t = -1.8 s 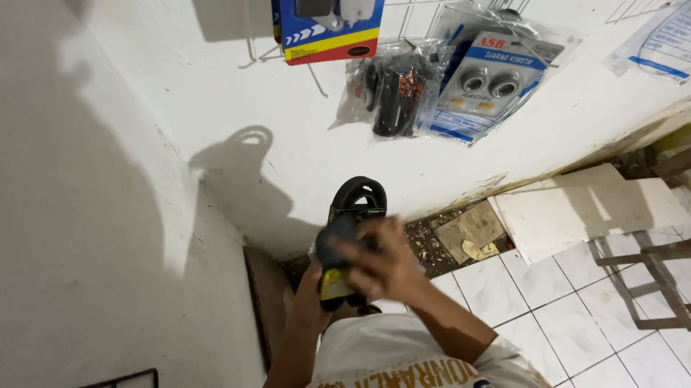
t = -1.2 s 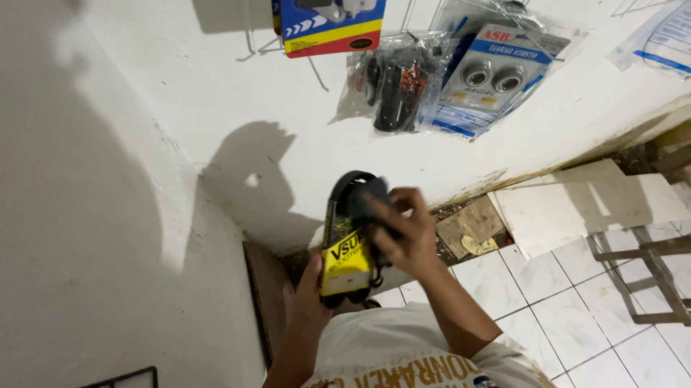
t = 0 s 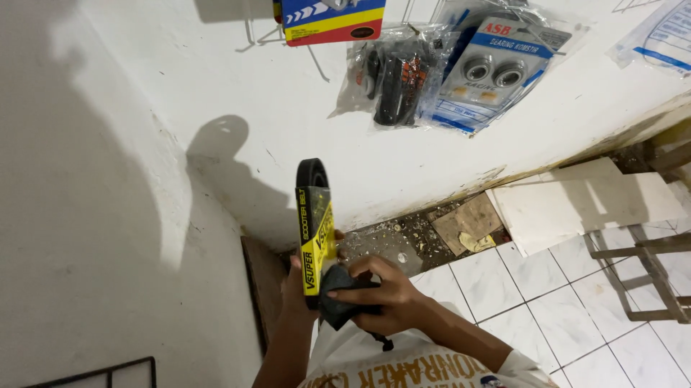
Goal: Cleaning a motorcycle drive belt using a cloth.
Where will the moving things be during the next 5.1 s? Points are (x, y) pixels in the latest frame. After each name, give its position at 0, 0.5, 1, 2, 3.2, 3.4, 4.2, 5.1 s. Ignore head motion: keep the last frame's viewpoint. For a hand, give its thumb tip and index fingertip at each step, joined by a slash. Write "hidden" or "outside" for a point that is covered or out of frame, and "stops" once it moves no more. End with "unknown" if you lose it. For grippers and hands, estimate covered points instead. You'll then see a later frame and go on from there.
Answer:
drive belt in yellow and black sleeve: (315, 234) (321, 229) (326, 237) (357, 278) (341, 262) (348, 269) (369, 299) (348, 259)
dark gray cloth: (343, 295) (339, 302) (338, 314) (416, 222) (369, 240) (397, 228) (387, 236) (385, 227)
left hand: (293, 253)/(328, 227) (311, 243)/(305, 220) (315, 249)/(307, 222) (342, 282)/(340, 245) (325, 260)/(324, 237) (333, 271)/(331, 243) (346, 298)/(353, 267) (331, 259)/(331, 238)
right hand: (355, 310)/(334, 295) (351, 321)/(331, 305) (352, 338)/(330, 318) (432, 232)/(415, 210) (381, 261)/(366, 232) (411, 239)/(394, 213) (396, 231)/(364, 232) (389, 250)/(385, 217)

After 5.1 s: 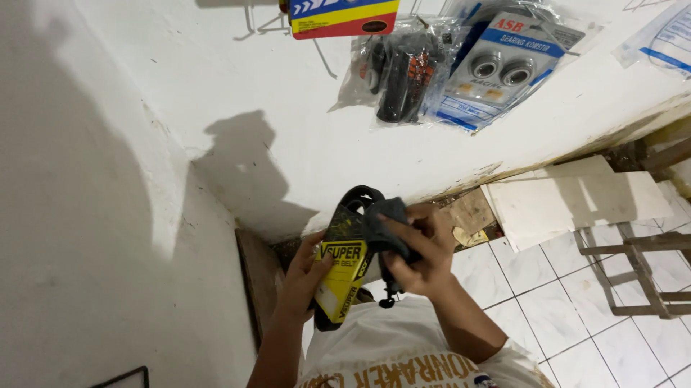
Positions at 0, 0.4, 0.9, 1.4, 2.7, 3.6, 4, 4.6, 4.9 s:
drive belt in yellow and black sleeve: (347, 258) (339, 242) (339, 241) (332, 234) (335, 238) (334, 228) (341, 229) (336, 221) (329, 215)
dark gray cloth: (387, 228) (348, 275) (333, 317) (328, 308) (351, 252) (350, 270) (373, 222) (369, 212) (345, 254)
left hand: (329, 258)/(329, 235) (322, 250)/(329, 226) (320, 250)/(328, 229) (310, 242)/(325, 224) (316, 243)/(326, 222) (316, 251)/(318, 228) (320, 260)/(316, 225) (318, 256)/(302, 218) (299, 249)/(305, 232)
right hand: (391, 252)/(388, 218) (354, 302)/(343, 272) (351, 343)/(330, 319) (344, 325)/(323, 305) (359, 288)/(343, 262) (371, 292)/(354, 259) (378, 244)/(369, 212) (378, 231)/(374, 200) (353, 276)/(343, 262)

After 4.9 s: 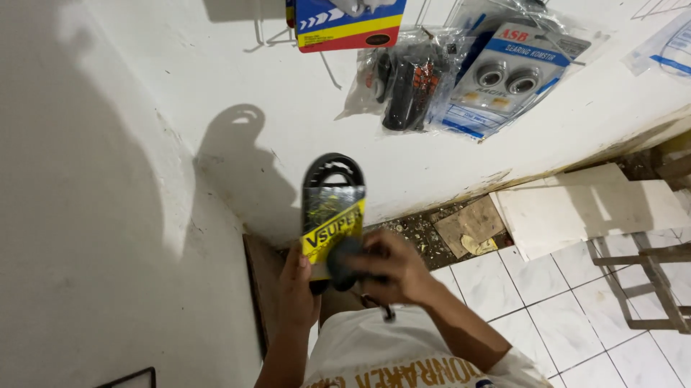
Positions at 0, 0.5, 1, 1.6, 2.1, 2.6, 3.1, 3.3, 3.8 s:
drive belt in yellow and black sleeve: (333, 223) (335, 227) (344, 229) (351, 234) (353, 240) (352, 238) (351, 231) (354, 239) (357, 233)
dark gray cloth: (348, 262) (341, 287) (341, 267) (349, 240) (373, 205) (371, 207) (337, 262) (375, 206) (327, 296)
left hand: (302, 257)/(309, 239) (286, 258)/(316, 238) (301, 257)/(321, 241) (306, 256)/(331, 242) (316, 260)/(335, 245) (316, 261)/(334, 248) (313, 257)/(328, 242) (317, 260)/(331, 248) (309, 266)/(336, 260)
right hand: (355, 284)/(345, 270) (350, 300)/(331, 284) (351, 280)/(339, 255) (359, 261)/(349, 231) (371, 224)/(372, 189) (365, 238)/(363, 202) (346, 286)/(332, 262) (371, 229)/(374, 194) (326, 315)/(319, 294)

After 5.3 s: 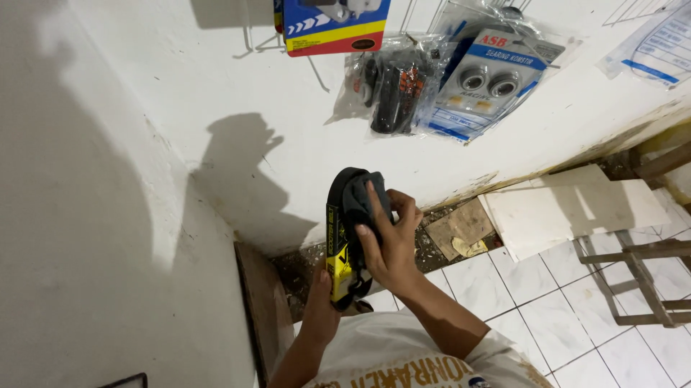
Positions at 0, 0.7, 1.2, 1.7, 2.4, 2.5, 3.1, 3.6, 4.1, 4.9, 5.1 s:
drive belt in yellow and black sleeve: (347, 239) (346, 242) (342, 243) (342, 243) (342, 241) (341, 242) (342, 238) (339, 239) (336, 239) (337, 243) (333, 238)
dark gray cloth: (366, 202) (367, 206) (369, 204) (363, 211) (378, 193) (380, 196) (342, 236) (343, 237) (342, 237) (354, 230) (368, 215)
right hand: (360, 225)/(371, 187) (365, 226)/(376, 186) (367, 223)/(374, 184) (368, 233)/(373, 190) (368, 226)/(371, 184) (380, 212)/(388, 174) (351, 255)/(350, 216) (352, 252)/(351, 213) (351, 251)/(351, 211) (355, 258)/(352, 222) (368, 229)/(365, 213)

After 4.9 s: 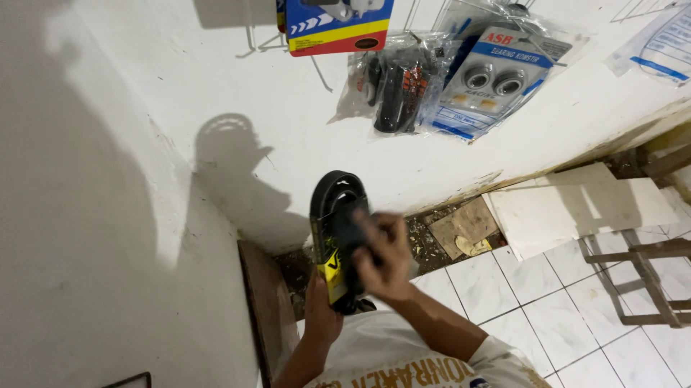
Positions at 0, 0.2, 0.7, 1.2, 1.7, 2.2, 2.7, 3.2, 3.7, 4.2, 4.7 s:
drive belt in yellow and black sleeve: (337, 242) (332, 237) (330, 234) (330, 232) (333, 227) (318, 223) (327, 224) (337, 224) (336, 223) (338, 224) (342, 226)
dark gray cloth: (352, 230) (367, 215) (365, 219) (368, 220) (341, 267) (335, 277) (345, 272) (341, 277) (344, 268) (346, 293) (356, 273)
left hand: (318, 276)/(331, 256) (316, 279)/(328, 250) (306, 275)/(324, 247) (302, 271)/(325, 250) (306, 271)/(319, 247) (290, 265)/(323, 249) (295, 262)/(326, 246) (310, 267)/(330, 254) (312, 269)/(333, 245) (312, 262)/(334, 250) (314, 258)/(337, 242)
right hand: (353, 257)/(350, 221) (367, 229)/(364, 212) (364, 234)/(367, 200) (366, 238)/(366, 206) (350, 289)/(333, 264) (344, 303)/(323, 288) (350, 289)/(340, 281) (345, 287)/(336, 283) (360, 297)/(341, 277) (356, 310)/(342, 299) (372, 293)/(357, 286)

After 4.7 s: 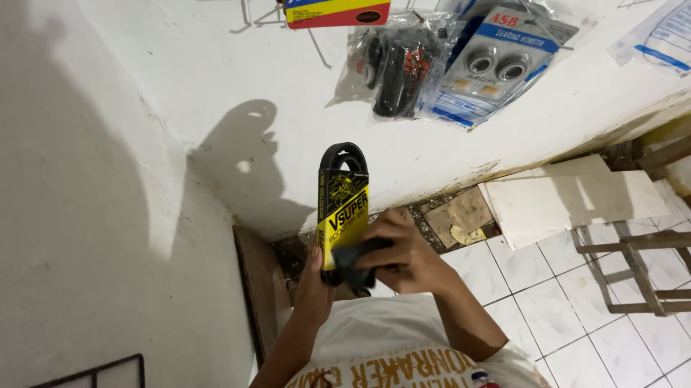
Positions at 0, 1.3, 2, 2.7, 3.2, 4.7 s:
drive belt in yellow and black sleeve: (343, 213) (336, 213) (340, 215) (334, 213) (318, 204) (338, 209)
dark gray cloth: (357, 261) (360, 238) (350, 277) (358, 240) (349, 261) (338, 274)
left hand: (315, 245)/(338, 229) (304, 247)/(326, 235) (309, 245)/(332, 231) (300, 248)/(320, 234) (331, 262)/(307, 233) (312, 250)/(334, 235)
right hand: (374, 281)/(358, 274) (378, 264)/(358, 253) (369, 294)/(352, 290) (380, 255)/(361, 239) (367, 277)/(350, 265) (360, 273)/(343, 266)

